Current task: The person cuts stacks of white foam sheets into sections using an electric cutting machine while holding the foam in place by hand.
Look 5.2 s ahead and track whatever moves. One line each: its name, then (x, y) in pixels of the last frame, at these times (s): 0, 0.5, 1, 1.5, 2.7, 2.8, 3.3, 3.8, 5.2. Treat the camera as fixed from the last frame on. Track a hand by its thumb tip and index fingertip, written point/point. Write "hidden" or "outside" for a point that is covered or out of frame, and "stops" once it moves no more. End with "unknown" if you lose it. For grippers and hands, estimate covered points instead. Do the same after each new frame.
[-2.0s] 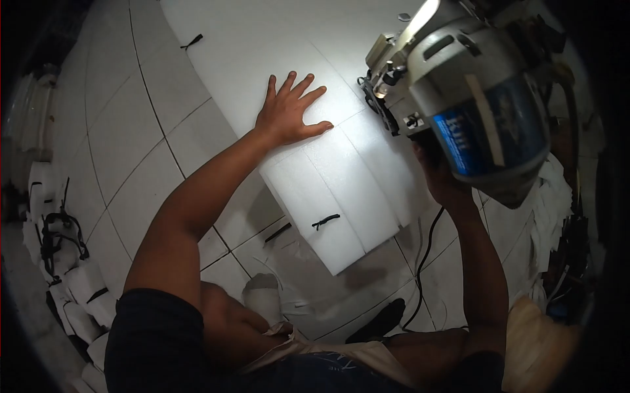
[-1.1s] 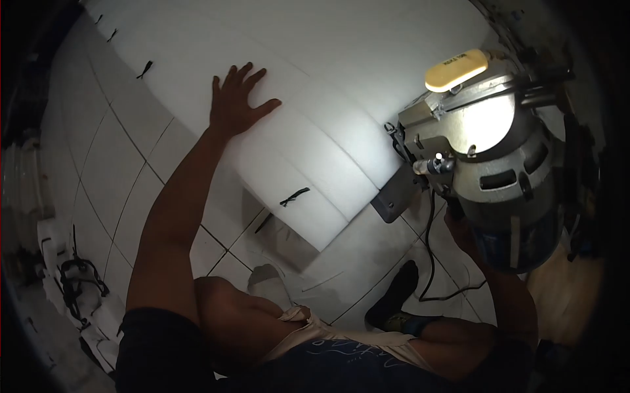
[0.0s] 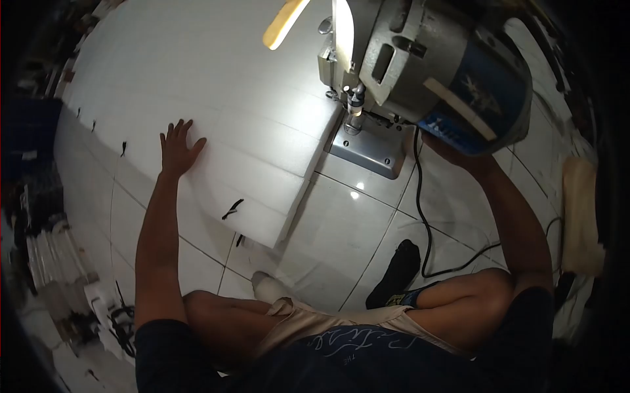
electric cutting machine with blue label: (413, 74) (417, 80) (423, 87) (413, 79) (379, 50) (383, 50) (384, 50) (343, 35) (285, 15)
left hand: (202, 141)/(188, 121) (267, 117)/(254, 87) (293, 115)/(278, 79) (293, 115)/(279, 79) (291, 114)/(277, 79) (267, 105)/(257, 75) unknown
right hand: (427, 136)/(428, 113) (420, 132)/(415, 115) (400, 137)/(399, 116) (395, 132)/(392, 108) (372, 122)/(363, 87) (379, 126)/(371, 90) (364, 121)/(360, 88) (339, 103)/(324, 76) (299, 88)/(289, 70)

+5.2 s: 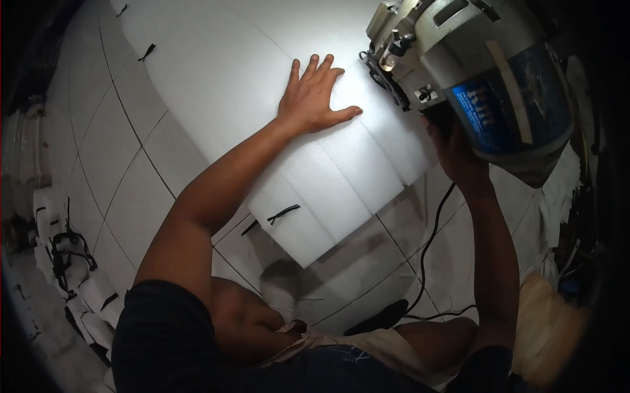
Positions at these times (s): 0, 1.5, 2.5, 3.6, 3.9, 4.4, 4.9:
electric cutting machine with blue label: (471, 64) (473, 72) (513, 173) (516, 174) (527, 180) (527, 178) (524, 167)
right hand: (425, 130)/(432, 110) (453, 145)/(448, 137) (494, 208)/(504, 200) (496, 210)/(503, 197) (501, 215)/(504, 201) (498, 211)/(500, 197) (497, 206)/(503, 192)

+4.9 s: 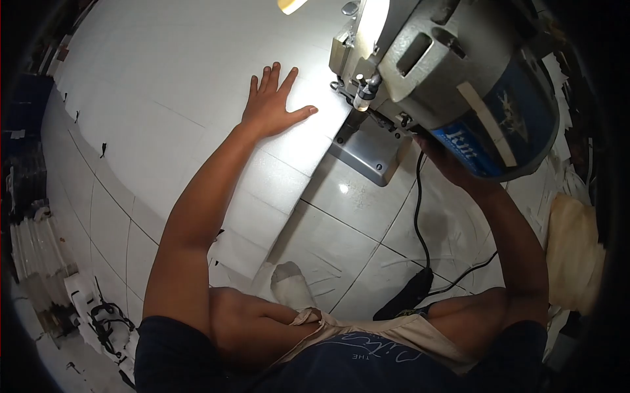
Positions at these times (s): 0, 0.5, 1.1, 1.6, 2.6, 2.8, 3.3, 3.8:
electric cutting machine with blue label: (433, 79) (434, 69) (410, 54) (422, 57) (369, 21) (365, 15) (326, 5) outside
right hand: (421, 146)/(421, 125) (409, 141)/(408, 106) (398, 137)/(400, 97) (395, 136)/(404, 100) (361, 103)/(352, 68) (367, 100)/(346, 79) (333, 91)/(315, 66) (317, 83)/(306, 59)

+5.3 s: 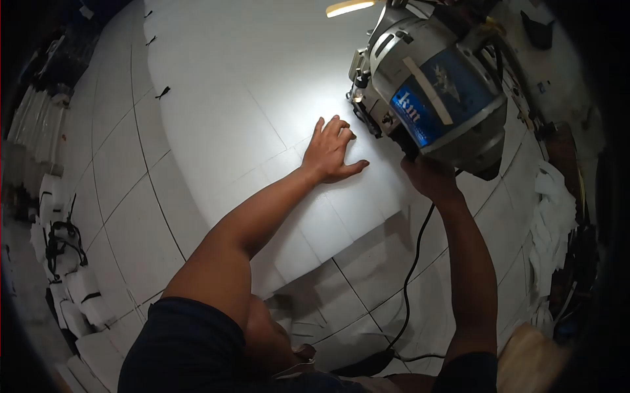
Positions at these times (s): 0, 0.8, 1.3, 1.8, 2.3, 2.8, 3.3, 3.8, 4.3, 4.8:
electric cutting machine with blue label: (421, 84) (492, 228) (501, 203) (485, 188) (491, 200) (496, 211) (505, 209) (510, 206) (510, 200) (505, 185)
left hand: (364, 163)/(349, 133) (362, 160)/(349, 136) (363, 161)/(354, 139) (370, 158)/(365, 134) (381, 150)/(371, 124) (397, 148)/(382, 113) (402, 145)/(384, 108) (406, 172)/(405, 126) (406, 177)/(405, 132) (404, 175)/(400, 128)
right hand: (409, 156)/(413, 151) (460, 262)/(471, 248) (474, 241)/(489, 227) (474, 238)/(478, 224) (480, 245)/(479, 235) (475, 244)/(480, 229) (483, 245)/(486, 234) (479, 248)/(480, 232) (463, 254)/(471, 227) (466, 231)/(478, 212)

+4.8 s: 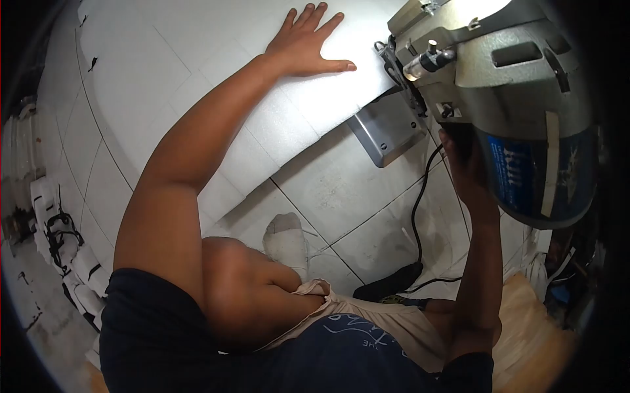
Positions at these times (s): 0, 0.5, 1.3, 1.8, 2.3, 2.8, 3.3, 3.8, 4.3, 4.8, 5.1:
electric cutting machine with blue label: (502, 86) (490, 60) (469, 43) (433, 17) (403, 3) outside outside outside outside outside (436, 56)
right hand: (445, 146)/(462, 120) (436, 128)/(446, 105) (429, 115)/(431, 98) (401, 82)/(415, 71) (378, 68)/(393, 58) (351, 49)/(373, 41) (348, 44)/(374, 33) (332, 31)/(365, 31) (331, 31)/(362, 29) (374, 76)/(381, 61) (413, 118)/(422, 117)

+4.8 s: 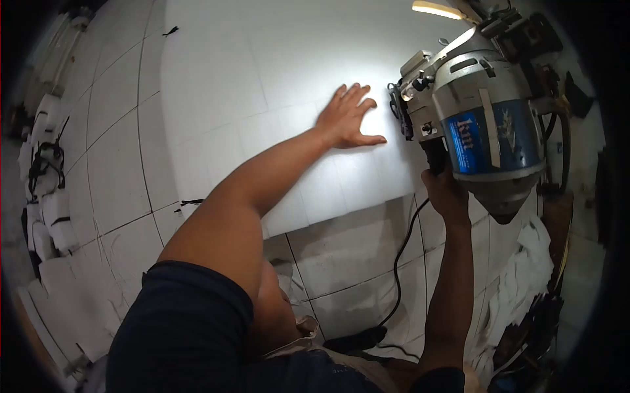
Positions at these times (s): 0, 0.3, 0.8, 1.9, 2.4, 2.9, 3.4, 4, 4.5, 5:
electric cutting machine with blue label: (471, 108) (484, 182) (487, 245) (500, 220) (502, 228) (510, 234) (509, 209) (515, 197) (518, 196) (518, 190)
left hand: (382, 143)/(371, 105) (381, 141)/(371, 102) (378, 141)/(371, 104) (409, 142)/(411, 100) (425, 168)/(435, 123) unknown
right hand: (425, 180)/(436, 166) (441, 229)/(449, 231) (433, 273)/(442, 266) (465, 260)/(476, 243) (473, 257)/(477, 247) (470, 255)/(475, 246) (465, 242)/(481, 226) (468, 230)/(480, 221) (467, 230)/(485, 213) (470, 223)/(480, 218)

